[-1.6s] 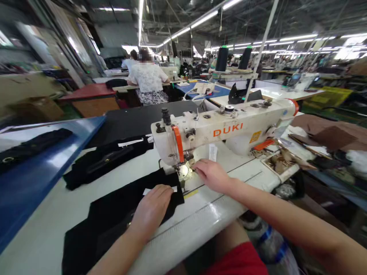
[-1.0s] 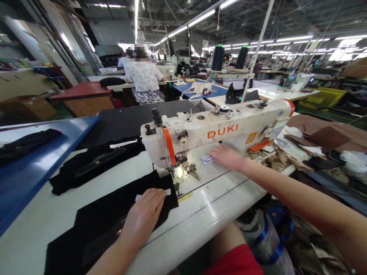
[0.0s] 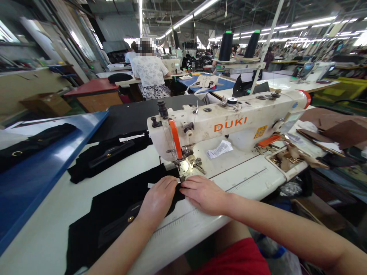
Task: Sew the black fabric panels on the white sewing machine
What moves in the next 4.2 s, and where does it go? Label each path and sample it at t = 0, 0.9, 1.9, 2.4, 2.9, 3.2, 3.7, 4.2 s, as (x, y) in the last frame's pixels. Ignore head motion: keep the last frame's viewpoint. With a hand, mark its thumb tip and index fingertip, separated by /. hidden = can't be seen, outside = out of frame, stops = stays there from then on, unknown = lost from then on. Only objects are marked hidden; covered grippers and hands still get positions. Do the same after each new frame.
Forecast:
black fabric panel with zipper: (122, 216) (122, 215) (123, 215) (124, 211) (127, 204) (127, 201) stops
white label strip: (163, 183) (164, 185) (165, 184) (166, 183) (167, 178) (167, 175) (167, 175) (166, 171)
left hand: (174, 186)/(180, 184) (173, 187)/(180, 184) (174, 188)/(181, 184) (177, 193)/(180, 180) (178, 186)/(181, 175) (178, 183)/(181, 172) (179, 184)/(182, 173) (178, 178)/(180, 168)
right hand: (185, 198)/(179, 193) (187, 200)/(180, 196) (186, 189)/(181, 188) (184, 184)/(183, 183) (184, 177)/(183, 178) stops

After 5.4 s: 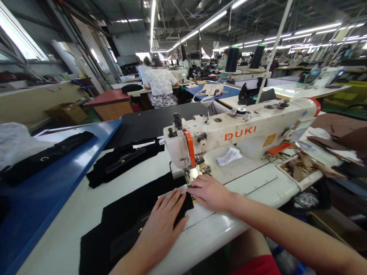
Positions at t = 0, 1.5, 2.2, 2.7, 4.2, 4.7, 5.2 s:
black fabric panel with zipper: (132, 225) (144, 204) (143, 200) (106, 243) (117, 161) stops
black fabric panel with zipper: hidden hidden hidden hidden hidden outside (130, 215)
white label strip: (173, 192) (177, 179) (177, 176) (155, 205) (138, 143) stops
left hand: (186, 216)/(188, 193) (192, 195)/(190, 178) (189, 191)/(188, 176) (133, 258)/(144, 229) unknown
right hand: (192, 195)/(188, 193) (194, 184)/(194, 184) (195, 183)/(194, 185) (197, 190)/(193, 193) (197, 196)/(192, 195) (196, 191)/(192, 195) (229, 158)/(228, 156)

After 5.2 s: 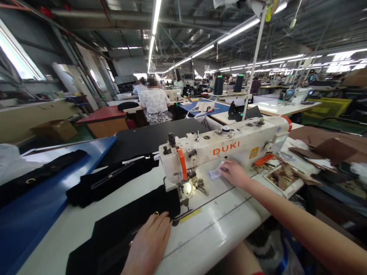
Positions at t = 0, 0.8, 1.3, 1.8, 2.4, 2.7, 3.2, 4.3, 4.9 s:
black fabric panel with zipper: (123, 235) (128, 230) (128, 232) (129, 232) (129, 233) (128, 233) (132, 232) (131, 232) (129, 234)
white label strip: hidden hidden hidden hidden hidden (217, 170) (202, 196) (168, 206) (169, 200)
left hand: (167, 225)/(172, 222) (176, 227)/(175, 221) (176, 227)/(175, 221) (177, 230)/(175, 221) (177, 230)/(176, 222) (176, 230)/(176, 221) (182, 219)/(184, 211) (177, 212)/(182, 209) (178, 203)/(181, 204)
right hand: (222, 171)/(220, 170) (221, 173)/(219, 173) (219, 171)/(221, 173) (220, 168)/(219, 172) (220, 174)/(221, 176) (222, 171)/(221, 174) (205, 199)/(205, 203) (178, 205)/(179, 205) (186, 229)/(181, 222)

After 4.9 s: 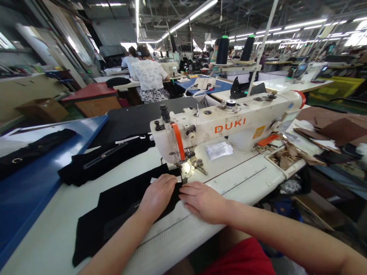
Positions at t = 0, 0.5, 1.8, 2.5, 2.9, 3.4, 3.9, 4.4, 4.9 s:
black fabric panel with zipper: (124, 212) (124, 210) (124, 211) (132, 206) (131, 202) (130, 199) (120, 223) (75, 201) (103, 158)
white label strip: (166, 180) (167, 179) (166, 183) (169, 178) (169, 175) (169, 173) (162, 187) (138, 158) (124, 140)
left hand: (175, 183)/(178, 183) (175, 184)/(180, 184) (177, 193)/(180, 182) (180, 186)/(183, 175) (180, 184)/(182, 173) (179, 181)/(180, 171) (174, 196)/(176, 181) (57, 220)/(69, 201) (124, 159)/(111, 151)
right hand: (184, 206)/(178, 200) (184, 205)/(179, 200) (184, 190)/(182, 187) (186, 179)/(186, 180) (186, 177)/(185, 178) (186, 177)/(186, 179) (187, 179)/(187, 183) (187, 183)/(184, 187) (187, 182)/(185, 186)

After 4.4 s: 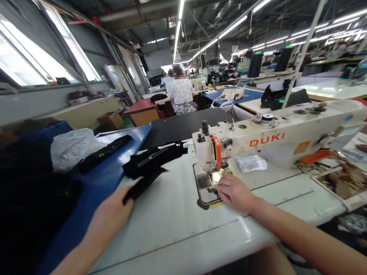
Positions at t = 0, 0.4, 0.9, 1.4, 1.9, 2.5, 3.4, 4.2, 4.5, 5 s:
black fabric panel with zipper: (138, 188) (152, 158) stops
black fabric panel with zipper: hidden hidden hidden outside (148, 217) (167, 201) (166, 202) (172, 204) (170, 204) (168, 203)
white label strip: (176, 161) (166, 145) stops
white label strip: hidden hidden hidden hidden hidden hidden hidden (222, 188) (209, 192) (199, 189)
left hand: (127, 199)/(133, 188) (165, 160)/(156, 153) (19, 188)/(3, 180) outside (181, 209)/(187, 204) (212, 202)/(206, 192) (208, 208)/(205, 191) (215, 211)/(216, 191) (203, 199)/(209, 190) (203, 192)/(209, 192)
right hand: (218, 190)/(215, 193) (218, 189)/(216, 193) (219, 193)/(214, 195) (219, 192)/(215, 195) (225, 187)/(223, 190) (250, 165)/(248, 165) (259, 169)/(255, 167) (233, 186)/(236, 190) (207, 194)/(210, 198) (215, 214)/(210, 208)

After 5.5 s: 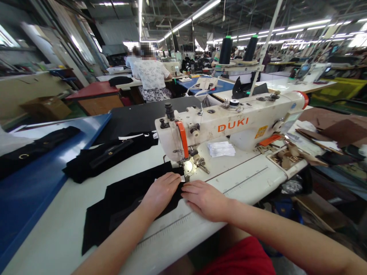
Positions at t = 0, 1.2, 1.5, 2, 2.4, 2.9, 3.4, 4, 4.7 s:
black fabric panel with zipper: (131, 205) (132, 203) (133, 205) (135, 202) (133, 213) (133, 208) (134, 201) (135, 197) (135, 196)
white label strip: (170, 180) (170, 181) (170, 181) (171, 176) (171, 184) (172, 180) (172, 176) (171, 174) (170, 169)
left hand: (176, 183)/(183, 181) (180, 191)/(183, 180) (181, 190)/(185, 179) (182, 185)/(185, 175) (183, 194)/(186, 182) (183, 190)/(186, 178) (182, 185)/(185, 174) (183, 182)/(186, 171) (181, 176)/(182, 168)
right hand: (186, 203)/(181, 200) (188, 185)/(186, 184) (188, 182)/(187, 182) (188, 176)/(187, 177) (187, 177)/(186, 177) (187, 174)/(187, 176) stops

